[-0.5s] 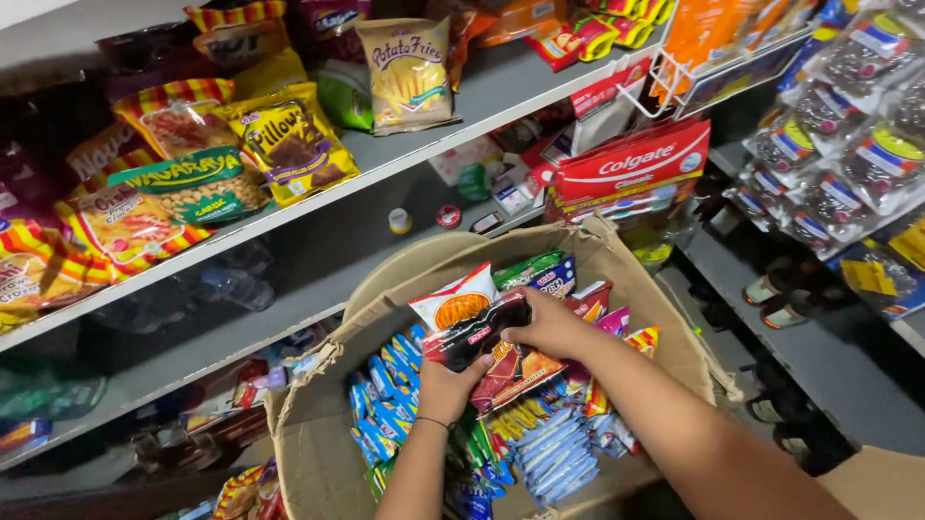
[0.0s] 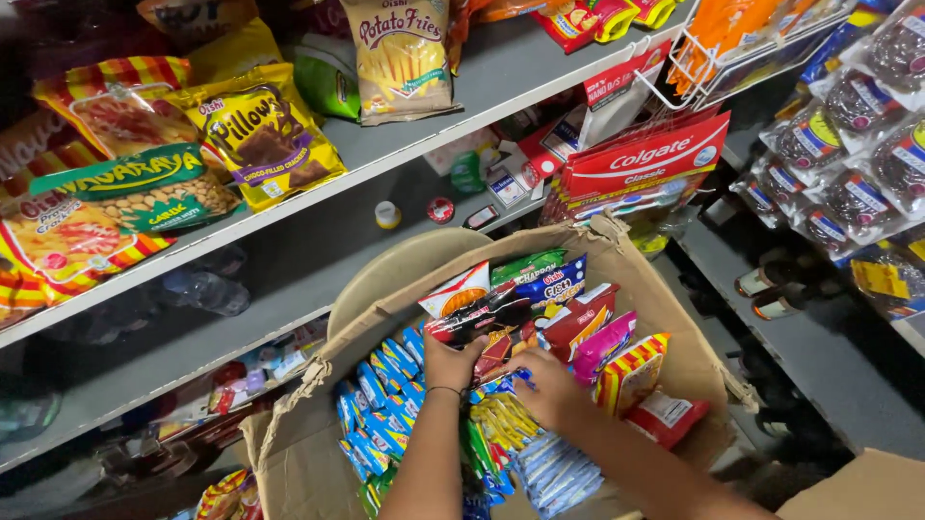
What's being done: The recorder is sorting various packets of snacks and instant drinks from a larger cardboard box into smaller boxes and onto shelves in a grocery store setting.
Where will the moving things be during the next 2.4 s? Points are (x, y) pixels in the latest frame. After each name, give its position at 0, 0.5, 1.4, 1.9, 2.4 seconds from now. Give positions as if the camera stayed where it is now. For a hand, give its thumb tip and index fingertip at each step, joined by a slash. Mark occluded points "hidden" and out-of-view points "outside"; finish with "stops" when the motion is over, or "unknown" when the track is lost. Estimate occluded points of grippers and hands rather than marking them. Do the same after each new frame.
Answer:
black and red snack packet: (478, 324) (493, 324) (599, 317) hidden hidden
left hand: (488, 340)/(448, 311) (496, 342)/(454, 315) (903, 448)/(916, 435) outside (726, 519)/(726, 503)
right hand: (520, 377)/(516, 354) (520, 382)/(525, 327) outside outside outside

